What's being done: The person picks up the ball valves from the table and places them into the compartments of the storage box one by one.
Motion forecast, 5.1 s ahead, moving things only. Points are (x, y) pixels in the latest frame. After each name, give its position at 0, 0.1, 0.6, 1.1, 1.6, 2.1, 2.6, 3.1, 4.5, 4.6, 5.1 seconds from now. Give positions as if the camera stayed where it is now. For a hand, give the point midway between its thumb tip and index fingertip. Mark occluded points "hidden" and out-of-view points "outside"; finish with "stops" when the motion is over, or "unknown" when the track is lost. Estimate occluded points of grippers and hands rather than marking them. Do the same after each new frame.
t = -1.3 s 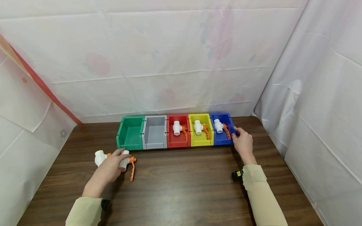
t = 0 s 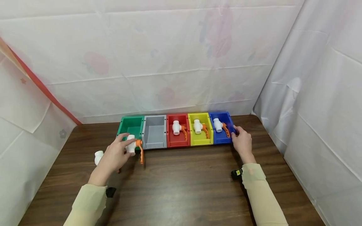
white ball valve with orange handle: (133, 144) (134, 142) (138, 132) (144, 126) (150, 125) (154, 124) (157, 126) (158, 128) stops
left hand: (130, 147) (131, 145) (135, 135) (141, 129) (146, 128) (150, 129) (153, 130) (152, 130) (148, 129) (144, 129) (112, 138)

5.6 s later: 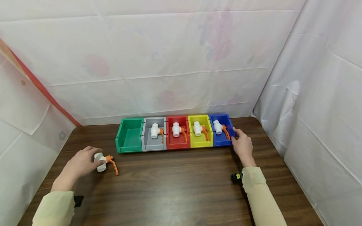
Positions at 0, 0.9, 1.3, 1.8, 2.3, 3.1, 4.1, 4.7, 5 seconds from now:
white ball valve with orange handle: (102, 161) (103, 162) (102, 162) (101, 162) (99, 155) (105, 140) (118, 125) (127, 126) (131, 127)
left hand: (98, 158) (98, 166) (99, 165) (97, 165) (95, 158) (100, 143) (112, 128) (121, 130) (125, 131)

